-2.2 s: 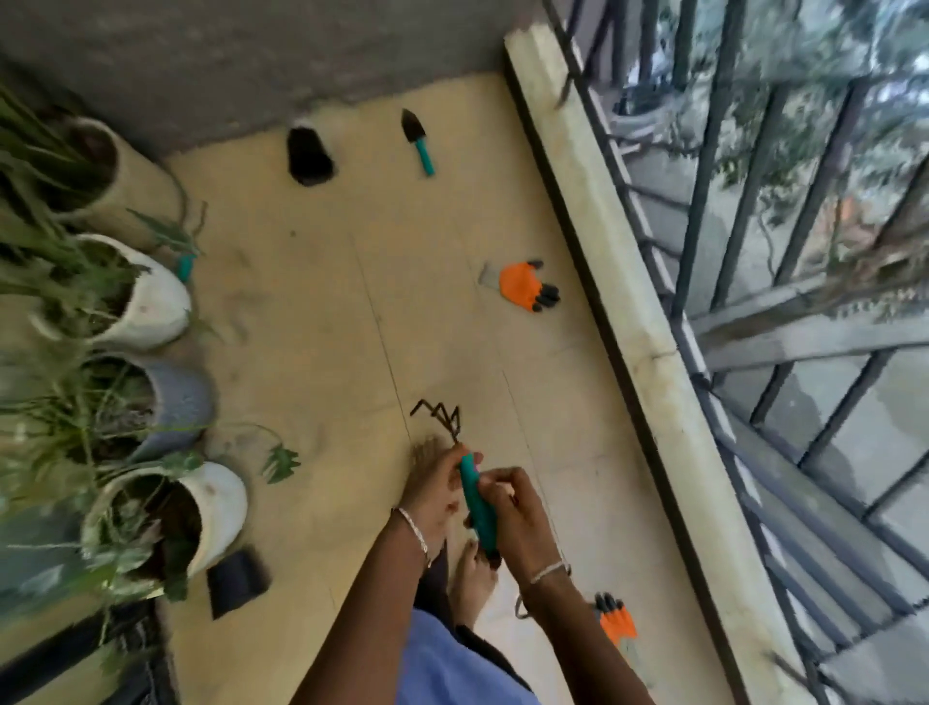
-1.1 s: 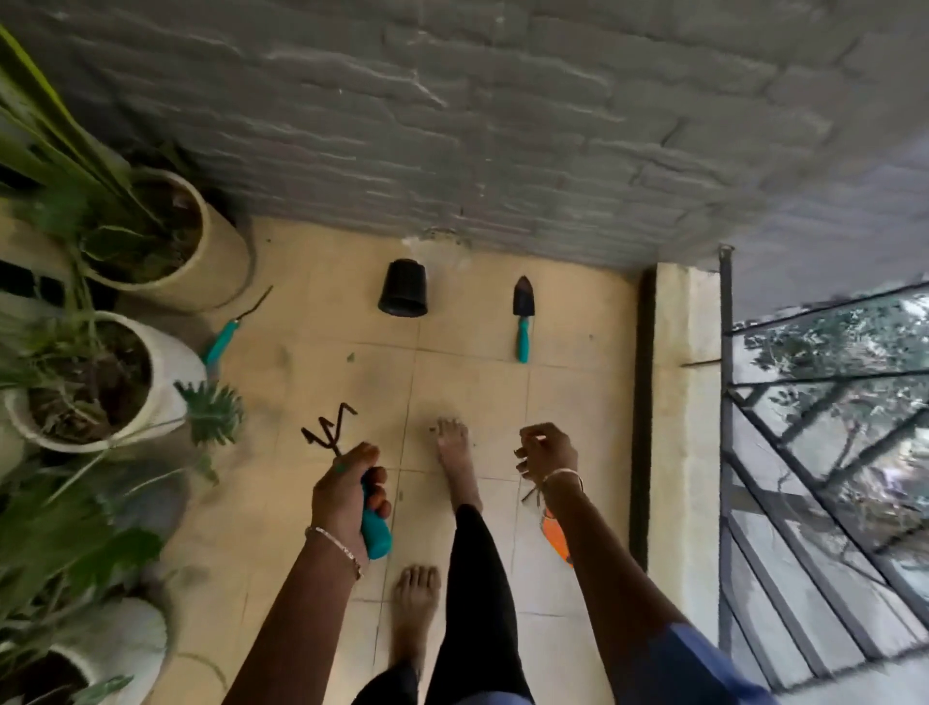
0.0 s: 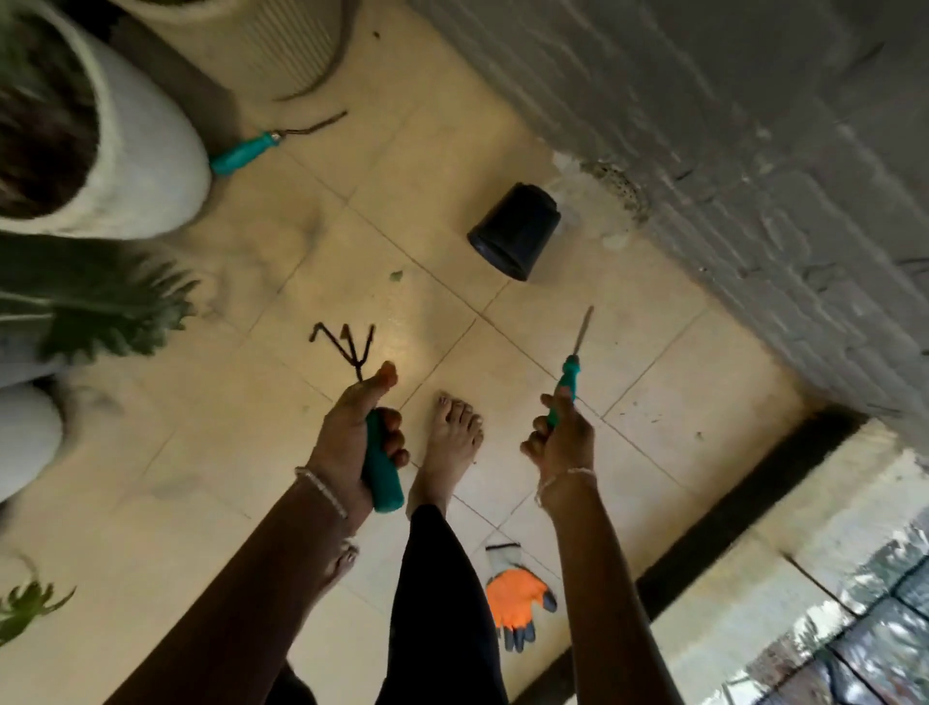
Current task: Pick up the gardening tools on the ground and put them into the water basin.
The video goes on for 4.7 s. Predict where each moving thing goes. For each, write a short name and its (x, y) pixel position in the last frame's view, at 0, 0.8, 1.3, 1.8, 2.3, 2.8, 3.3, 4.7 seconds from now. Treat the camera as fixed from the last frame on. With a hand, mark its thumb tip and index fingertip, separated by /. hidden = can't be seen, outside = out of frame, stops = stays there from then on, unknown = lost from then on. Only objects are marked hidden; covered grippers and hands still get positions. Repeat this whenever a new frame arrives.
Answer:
three-pronged hand cultivator with teal handle: (370, 417) (161, 402) (149, 296) (166, 303) (5, 375) hidden hidden hidden
black hand trowel with teal handle: (572, 371) (103, 379) (118, 296) (142, 293) outside hidden hidden hidden
thin hand weeder with teal handle: (276, 138) (276, 138) (277, 137) (346, 186) (249, 219) hidden hidden hidden
left hand: (397, 373)/(396, 384) (189, 367)/(178, 340) (151, 254)/(160, 254) (173, 265)/(164, 257) (10, 298)/(10, 315) unknown
right hand: (562, 395)/(537, 405) (300, 276)/(304, 303) (241, 183)/(245, 141) (300, 212)/(309, 206) (148, 250)/(161, 238) unknown

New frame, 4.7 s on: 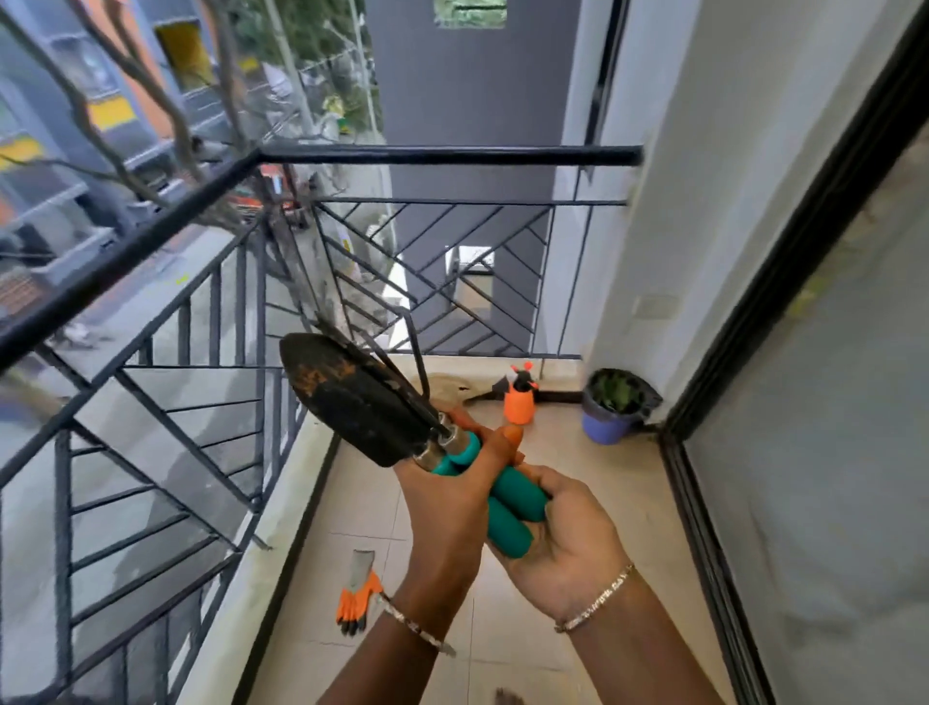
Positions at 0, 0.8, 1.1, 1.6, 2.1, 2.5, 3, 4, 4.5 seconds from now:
three-pronged hand cultivator with teal handle: (453, 448) (400, 309) (395, 288) (390, 303) (388, 358) (386, 399) (388, 407) (393, 391) (392, 389)
black hand trowel with teal handle: (418, 451) (390, 314) (387, 291) (381, 304) (379, 357) (381, 395) (384, 400) (386, 404) (393, 405)
thin hand weeder with teal handle: (467, 440) (406, 266) (397, 245) (378, 269) (374, 333) (379, 368) (385, 375) (373, 367) (373, 367)
left hand: (509, 434)/(464, 411) (411, 294)/(412, 299) (402, 281)/(408, 283) (395, 300)/(398, 298) (382, 349)/(392, 360) (389, 395)/(387, 390) (386, 395)/(390, 401) (387, 401)/(392, 400) (394, 401)/(398, 402)
right hand: (513, 470)/(483, 461) (439, 296)/(430, 297) (417, 275)/(417, 268) (394, 295)/(399, 293) (385, 354)/(389, 357) (389, 385)/(399, 389) (402, 384)/(405, 384) (394, 385)/(396, 385) (398, 387)/(396, 384)

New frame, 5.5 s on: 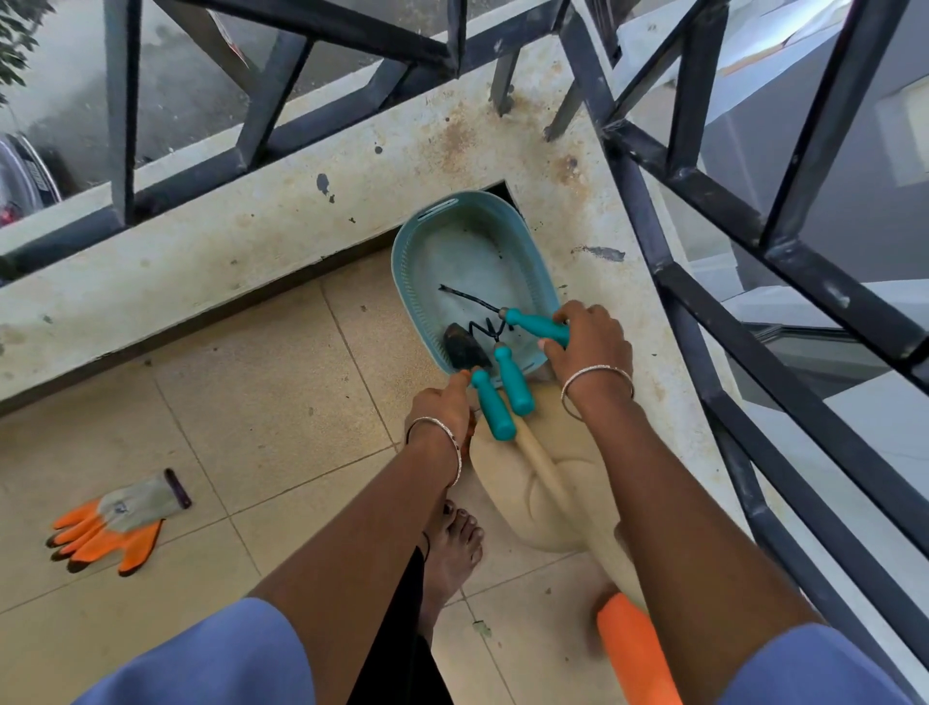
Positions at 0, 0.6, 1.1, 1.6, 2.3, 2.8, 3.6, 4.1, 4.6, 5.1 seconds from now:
three-pronged hand cultivator with teal handle: (504, 360) (504, 360) (504, 360) (489, 371) (449, 352) stops
black hand trowel with teal handle: (480, 379) (479, 376) (479, 373) (460, 347) (439, 333) (442, 340) (427, 318) stops
thin hand weeder with teal handle: (509, 315) (564, 367) (546, 352) (503, 366) (479, 354) (474, 396) (457, 367) (451, 368) stops
right hand: (548, 340)/(561, 314) (590, 389)/(600, 391) (584, 361)/(584, 372) (484, 372)/(516, 361) (459, 368)/(452, 387) (455, 400)/(442, 417) (427, 363)/(436, 371) (424, 373)/(427, 380) (483, 405)/(469, 418) outside

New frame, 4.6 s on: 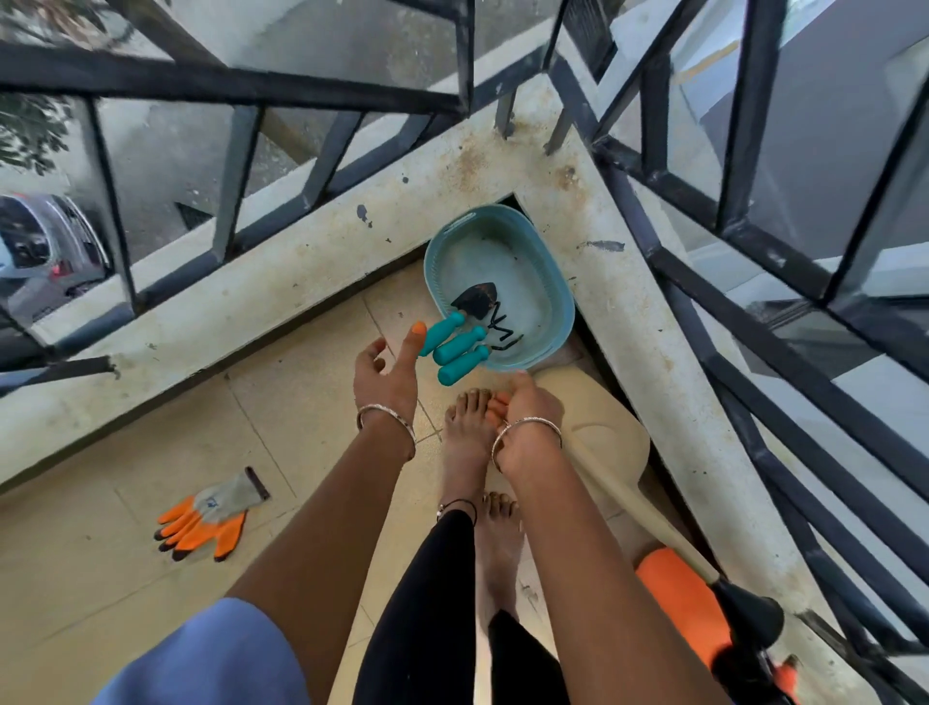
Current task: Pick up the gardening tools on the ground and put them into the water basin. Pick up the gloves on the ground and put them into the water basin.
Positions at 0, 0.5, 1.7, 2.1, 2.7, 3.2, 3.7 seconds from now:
orange and grey gardening glove: (212, 515) (212, 515) (212, 515) (212, 515) (210, 519) outside outside
left hand: (416, 324)/(386, 338) (103, 680)/(101, 609) outside outside (76, 664)/(88, 652) outside outside
right hand: (513, 380)/(502, 390) (490, 618)/(463, 642) outside (120, 606)/(129, 588) (234, 512)/(241, 500) outside unknown

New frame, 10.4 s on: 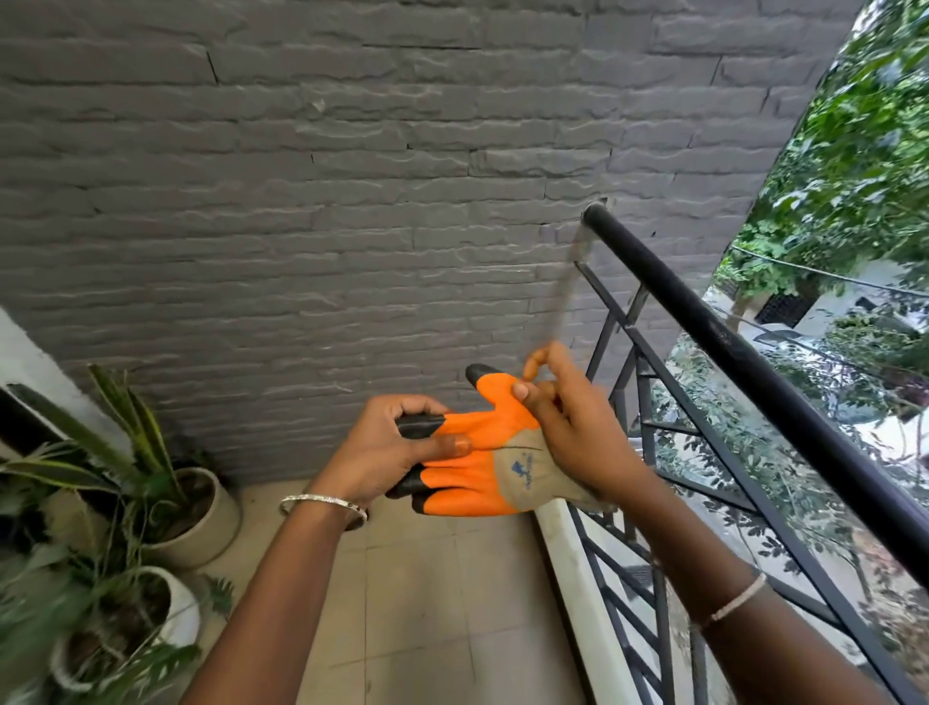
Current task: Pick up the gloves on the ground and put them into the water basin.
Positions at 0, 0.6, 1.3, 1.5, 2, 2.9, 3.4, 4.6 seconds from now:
orange and grey gardening glove: (491, 458) (507, 481) outside outside hidden hidden hidden hidden
orange and grey gardening glove: (493, 462) (507, 484) outside outside hidden hidden hidden hidden
left hand: (467, 448)/(456, 428) (478, 464)/(475, 427) outside/(690, 704) outside unknown
right hand: (518, 383)/(529, 378) (527, 473)/(551, 478) (851, 683)/(847, 616) outside unknown

